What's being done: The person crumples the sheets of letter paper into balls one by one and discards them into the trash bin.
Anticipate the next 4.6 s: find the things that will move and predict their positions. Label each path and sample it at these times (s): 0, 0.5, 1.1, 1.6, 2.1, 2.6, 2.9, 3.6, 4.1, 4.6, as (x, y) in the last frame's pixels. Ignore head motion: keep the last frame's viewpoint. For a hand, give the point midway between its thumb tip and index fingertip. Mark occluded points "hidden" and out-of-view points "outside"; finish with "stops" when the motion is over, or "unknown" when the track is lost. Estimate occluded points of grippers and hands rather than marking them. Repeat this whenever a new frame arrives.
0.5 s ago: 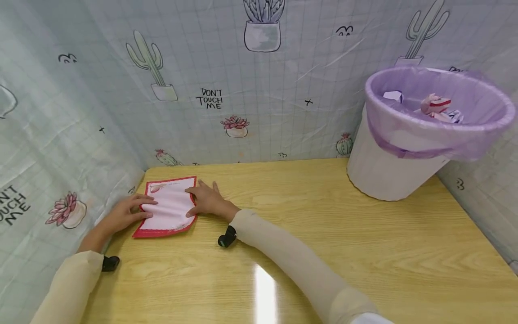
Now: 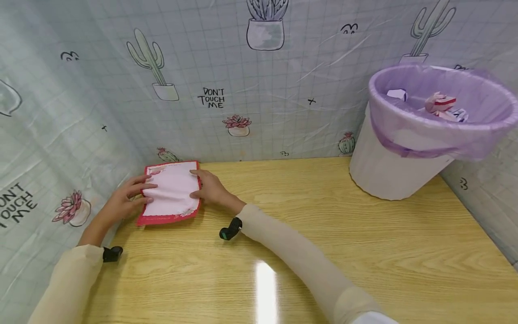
pink letter paper with red border: (171, 193) (181, 191) (188, 186) (212, 164) (244, 144) (259, 141) (274, 126) (296, 148) (294, 163) (307, 167)
left hand: (151, 195) (160, 186) (170, 180) (197, 166) (223, 152) (238, 141) (251, 139) (276, 132) (294, 137) (298, 130)
right hand: (188, 183) (192, 171) (202, 171) (232, 159) (263, 143) (281, 136) (299, 125) (312, 128) (297, 146) (303, 147)

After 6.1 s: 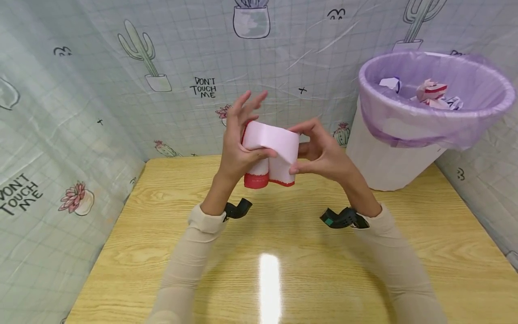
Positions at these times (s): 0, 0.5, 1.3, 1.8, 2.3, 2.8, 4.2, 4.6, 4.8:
pink letter paper with red border: (270, 152) (278, 141) (272, 139) (260, 138) (263, 141) (266, 141) (273, 176) (269, 144) (270, 141)
left hand: (261, 124) (273, 128) (263, 134) (257, 130) (263, 129) (262, 136) (260, 170) (255, 142) (263, 137)
right hand: (288, 151) (293, 142) (280, 140) (271, 139) (275, 148) (277, 137) (270, 179) (280, 144) (280, 142)

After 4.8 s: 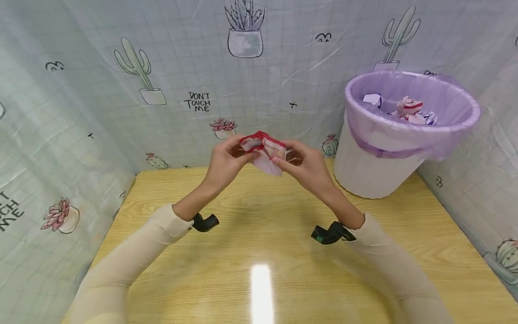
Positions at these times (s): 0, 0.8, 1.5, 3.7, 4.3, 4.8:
pink letter paper with red border: (265, 151) (279, 144) (266, 142) (259, 128) (273, 135) (272, 151)
left hand: (258, 148) (273, 144) (255, 137) (255, 130) (271, 136) (272, 162)
right hand: (274, 152) (282, 134) (270, 139) (287, 133) (275, 137) (284, 138)

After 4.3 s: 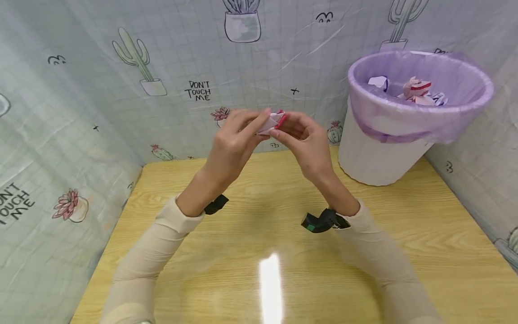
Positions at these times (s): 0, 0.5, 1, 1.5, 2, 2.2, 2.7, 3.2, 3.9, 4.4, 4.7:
pink letter paper with red border: (271, 122) (270, 139) (269, 142) (263, 133) (266, 143) (267, 137) (258, 140) (260, 142) (260, 136) (262, 137) (267, 152)
left hand: (268, 123) (270, 150) (269, 148) (259, 136) (260, 142) (260, 140) (251, 141) (255, 148) (258, 137) (255, 137) (263, 149)
right hand: (273, 125) (282, 125) (275, 131) (264, 136) (273, 157) (270, 150) (263, 140) (263, 142) (263, 134) (264, 133) (263, 146)

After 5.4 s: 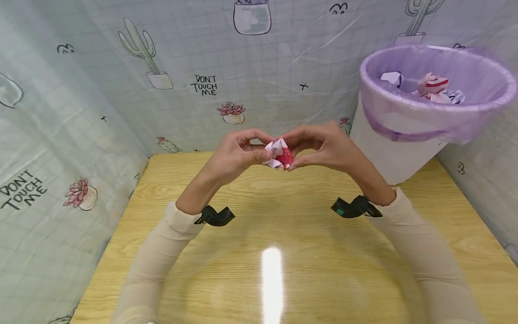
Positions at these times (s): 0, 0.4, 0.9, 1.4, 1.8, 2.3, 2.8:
pink letter paper with red border: (279, 154) (274, 147) (270, 137) (275, 145) (280, 141) (286, 139) (290, 138)
left hand: (274, 152) (269, 152) (265, 133) (271, 139) (284, 146) stops
right hand: (285, 157) (275, 144) (271, 139) (279, 146) (284, 146) (294, 144) (297, 143)

